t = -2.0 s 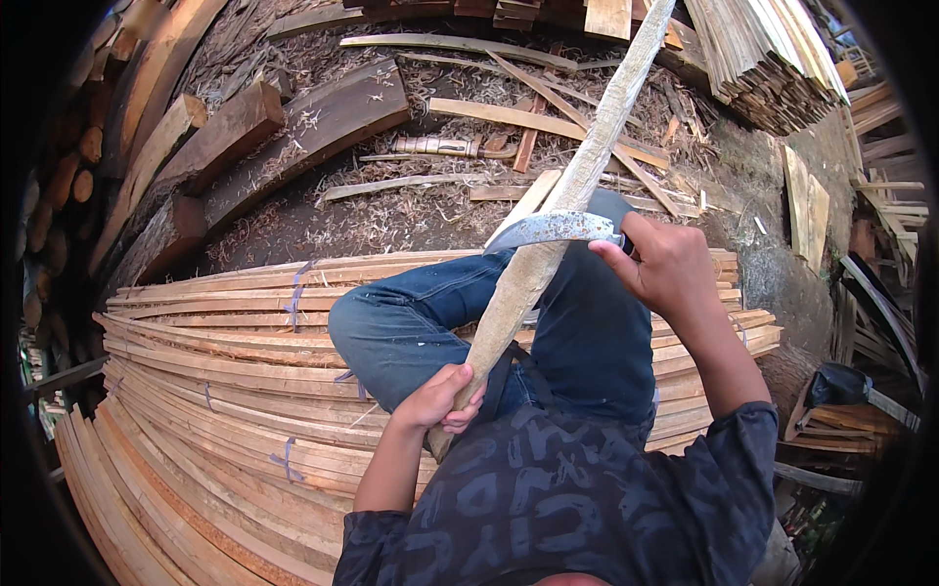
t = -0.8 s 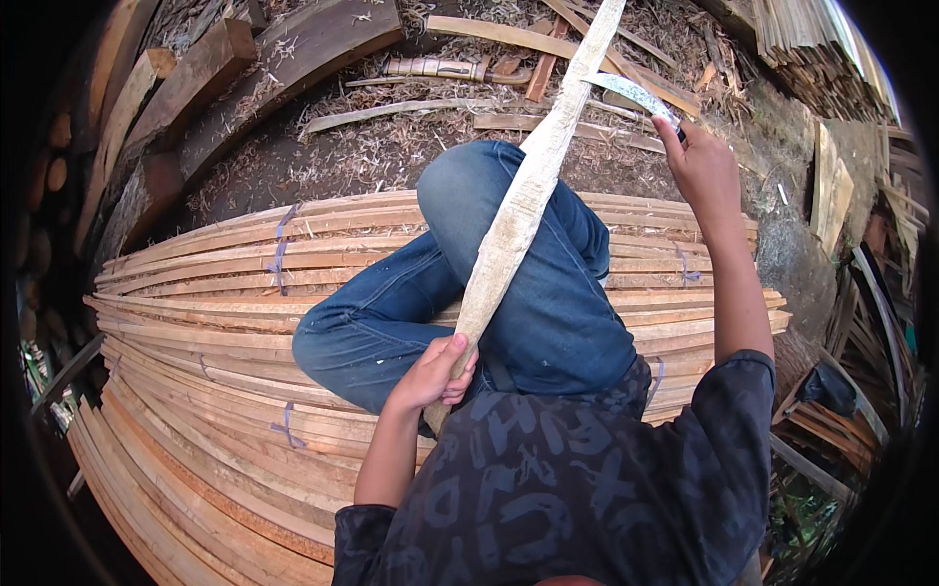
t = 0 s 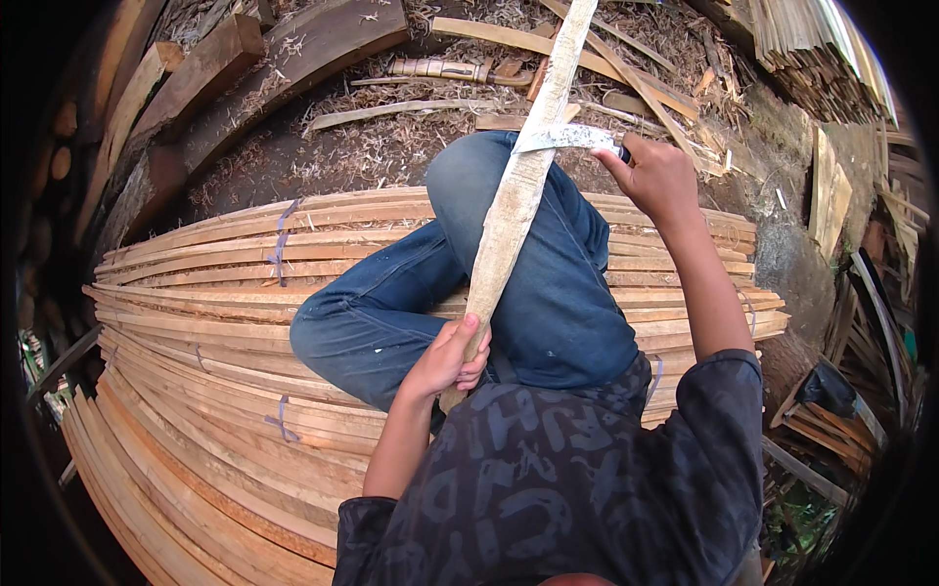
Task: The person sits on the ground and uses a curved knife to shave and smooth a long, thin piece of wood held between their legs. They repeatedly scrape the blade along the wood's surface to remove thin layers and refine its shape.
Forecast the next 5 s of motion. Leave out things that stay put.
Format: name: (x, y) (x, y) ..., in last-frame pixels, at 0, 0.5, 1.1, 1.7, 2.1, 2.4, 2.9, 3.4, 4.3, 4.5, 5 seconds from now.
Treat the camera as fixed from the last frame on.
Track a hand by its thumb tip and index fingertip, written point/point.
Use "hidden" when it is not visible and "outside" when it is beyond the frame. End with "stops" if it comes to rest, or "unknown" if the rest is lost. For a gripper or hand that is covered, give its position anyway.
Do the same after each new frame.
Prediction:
long pale wooden stick: (525, 176) (524, 172) (523, 169) (535, 170) (535, 175) (535, 178) (539, 183) (540, 177) (553, 182) stops
curved knife: (584, 138) (579, 128) (581, 109) (639, 80) (645, 94) (649, 54) (709, 51) (731, 73) (592, 220) (632, 134) (603, 181)
right hand: (590, 154)/(629, 158) (585, 141)/(632, 150) (585, 128)/(631, 136) (644, 105)/(669, 134) (649, 123)/(678, 142) (649, 99)/(674, 125) (703, 84)/(715, 115) (730, 102)/(723, 144) (599, 236)/(646, 237) (644, 162)/(684, 184) (615, 205)/(662, 214)

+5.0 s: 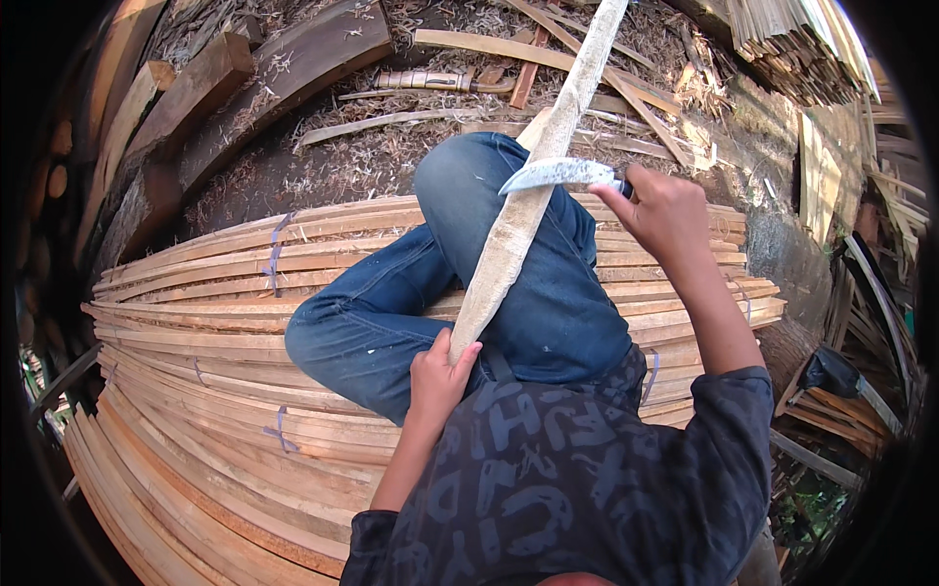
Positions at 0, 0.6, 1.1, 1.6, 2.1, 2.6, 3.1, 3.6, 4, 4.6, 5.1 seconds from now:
long pale wooden stick: (534, 185) (544, 170) (550, 193) (533, 192) (526, 193) (538, 182) (540, 185) (534, 183) (536, 176) (552, 176) (535, 170)
curved knife: (578, 171) (563, 182) (555, 229) (617, 106) (578, 152) (607, 146) (650, 65) (578, 124) (661, 27) (622, 46) (587, 67)
left hand: (477, 341)/(456, 350) (479, 344)/(456, 351) (485, 342)/(460, 349) (483, 337)/(462, 344) (482, 341)/(463, 346) (484, 342)/(488, 350) (484, 344)/(480, 338) (487, 350)/(482, 349) (484, 354)/(478, 359) (485, 359)/(477, 364) (479, 364)/(471, 377)
right hand: (591, 193)/(640, 199) (577, 199)/(632, 201) (565, 249)/(617, 248) (628, 125)/(673, 140) (590, 173)/(643, 176) (620, 169)/(657, 185) (661, 89)/(692, 120) (593, 148)/(637, 161) (667, 58)/(686, 100) (681, 20)/(712, 45) (599, 83)/(646, 106)

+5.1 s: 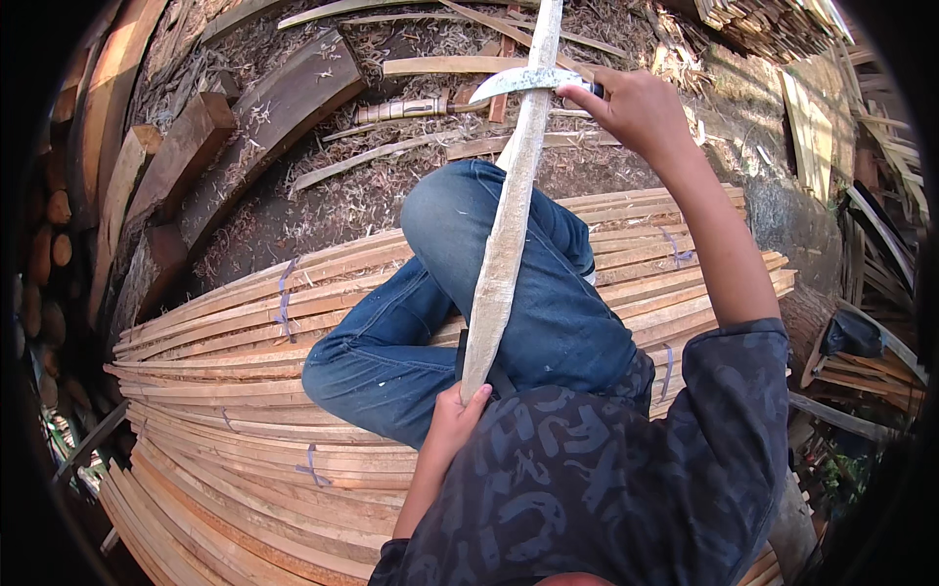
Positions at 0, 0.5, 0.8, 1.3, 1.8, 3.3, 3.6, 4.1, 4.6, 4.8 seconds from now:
long pale wooden stick: (516, 188) (496, 186) (519, 183) (533, 173) (523, 182) (546, 158) (531, 186) (513, 196) (526, 199) (532, 198)
curved knife: (546, 78) (643, 54) (573, 197) (559, 191) (705, 49) (637, 21) (554, 156) (681, 64) outside (735, 37)
left hand: (487, 386)/(481, 398) (464, 376)/(458, 388) (460, 372)/(447, 373) (469, 365)/(451, 371) (469, 366)/(452, 372) (470, 368)/(451, 373) (459, 383)/(442, 387) (446, 396)/(431, 400) stops
right hand: (560, 93)/(614, 105) (653, 79)/(669, 114) (578, 216)/(629, 223) (571, 211)/(628, 209) (707, 80)/(726, 117) (655, 38)/(687, 75) (577, 150)/(627, 148) (690, 87)/(705, 120) (680, 29)/(701, 70) (740, 65)/(748, 108)

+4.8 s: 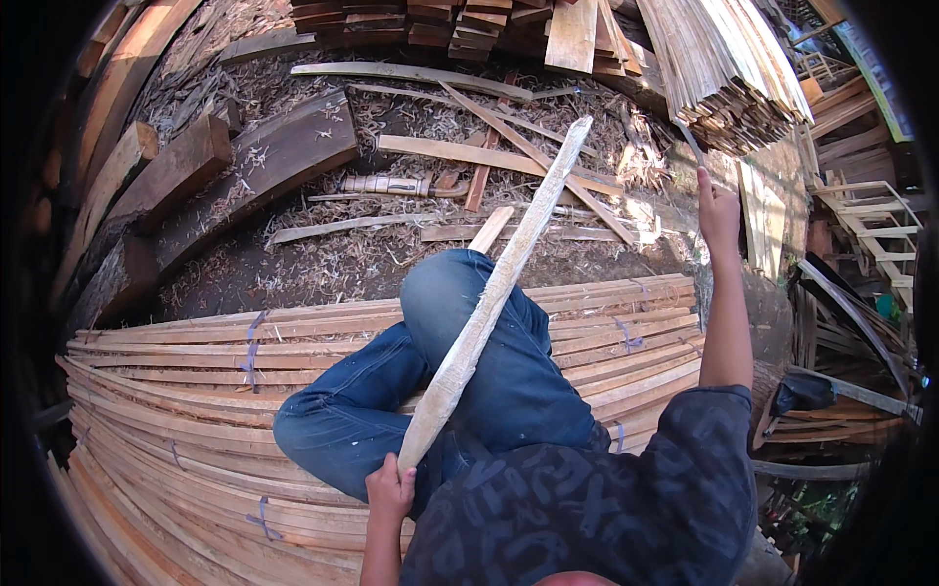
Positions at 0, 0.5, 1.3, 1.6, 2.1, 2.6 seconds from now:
curved knife: (693, 144) (669, 132) (675, 157) (559, 204) (563, 175) (643, 172)
right hand: (693, 170)/(697, 206) (674, 154)/(682, 192) (670, 185)/(676, 219) (576, 228)/(609, 238) (572, 199)/(604, 210) (655, 190)/(667, 228)

